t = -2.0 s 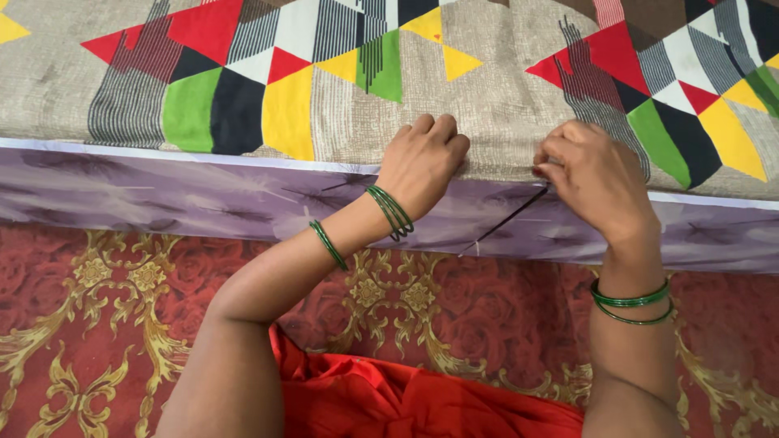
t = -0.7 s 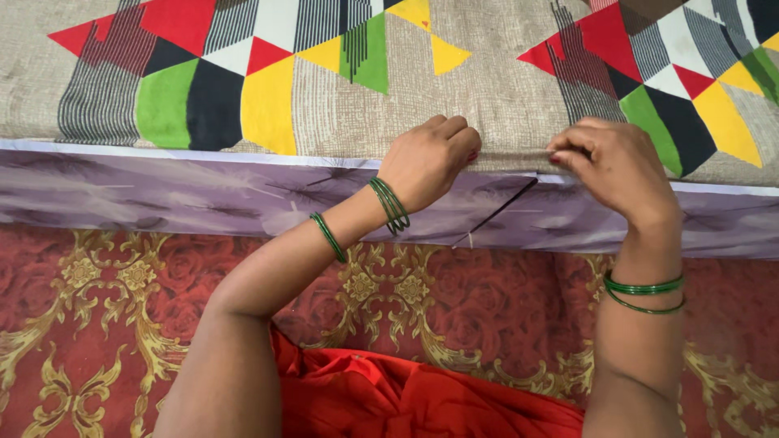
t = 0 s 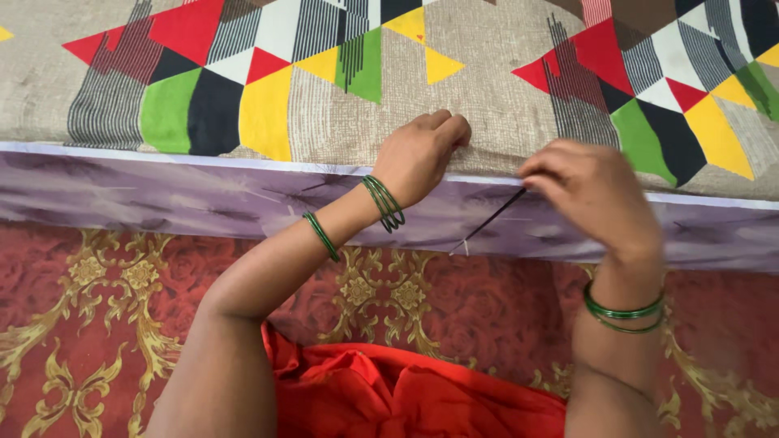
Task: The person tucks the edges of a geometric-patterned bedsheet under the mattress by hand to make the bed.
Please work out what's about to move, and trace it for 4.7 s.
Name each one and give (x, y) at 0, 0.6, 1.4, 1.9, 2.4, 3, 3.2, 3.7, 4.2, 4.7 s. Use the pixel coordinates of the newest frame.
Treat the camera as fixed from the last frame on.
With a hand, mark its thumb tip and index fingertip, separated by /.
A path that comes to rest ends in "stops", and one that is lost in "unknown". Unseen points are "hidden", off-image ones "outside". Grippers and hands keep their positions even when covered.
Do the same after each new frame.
left hand: (452, 145)/(460, 140) (461, 163)/(461, 162) (464, 197)/(455, 173) (470, 205)/(451, 157) (465, 220)/(445, 181) (463, 196)/(455, 153) (461, 181)/(447, 156) (451, 196)/(448, 172) (448, 190)/(446, 173) (414, 190)/(403, 163)
right hand: (527, 178)/(527, 167) (524, 197)/(523, 192) (544, 180)/(532, 172) (542, 183)/(525, 172) (516, 187)/(530, 162) (504, 191)/(513, 163) (499, 180)/(502, 162) (482, 184)/(495, 167) (477, 189)/(484, 164) (452, 187)/(460, 167)

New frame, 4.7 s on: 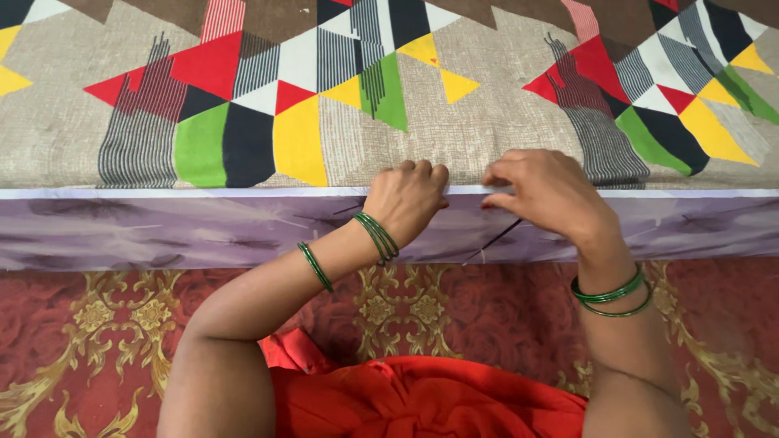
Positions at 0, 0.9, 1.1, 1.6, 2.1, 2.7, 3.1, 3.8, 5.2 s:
geometric-patterned bedsheet: (425, 111) (426, 110) (429, 110) (428, 112) (429, 107) (431, 107) (444, 109) (447, 108) (441, 107)
left hand: (446, 206)/(434, 182) (439, 186)/(434, 185) (441, 188)/(436, 187) (460, 208)/(438, 188) (460, 223)/(430, 201) (579, 200)/(572, 196) (592, 182)/(591, 176) (592, 178)/(590, 173) (603, 178)/(604, 174)
right hand: (487, 201)/(493, 182) (476, 198)/(480, 180) (470, 199)/(481, 183) (472, 200)/(486, 188) (580, 179)/(584, 165) (633, 208)/(624, 189) (643, 187)/(647, 168) (651, 185)/(652, 176) (675, 181)/(677, 175)

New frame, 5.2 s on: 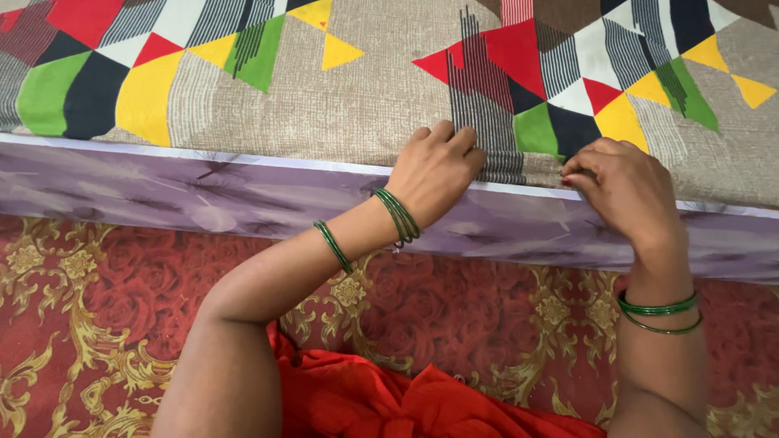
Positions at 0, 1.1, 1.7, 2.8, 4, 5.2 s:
geometric-patterned bedsheet: (295, 72) (298, 73) (299, 72) (301, 71) (301, 69) (311, 75)
left hand: (468, 166)/(471, 162) (472, 149)/(475, 140) (472, 189)/(478, 186) (471, 163)/(479, 151) (496, 217)/(474, 187) (513, 214)/(491, 187)
right hand: (562, 179)/(567, 173) (540, 185)/(544, 171) (562, 198)/(563, 194) (550, 183)/(575, 146) (545, 186)/(547, 182) (545, 201)/(567, 173)

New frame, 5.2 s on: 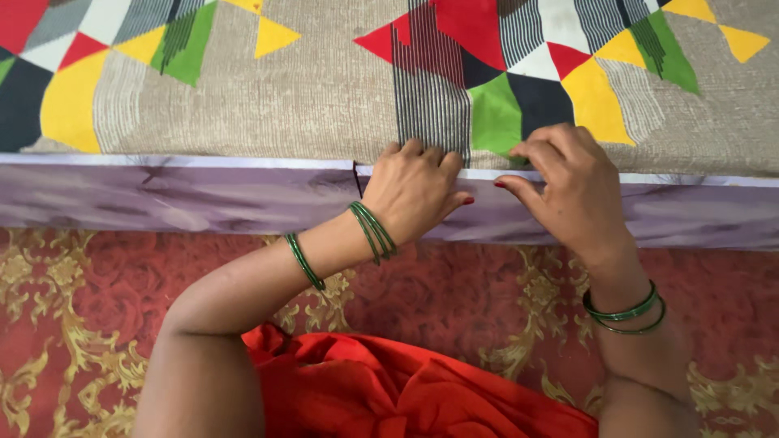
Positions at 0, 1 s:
right hand: (499, 184)/(520, 152) (483, 195)/(513, 177)

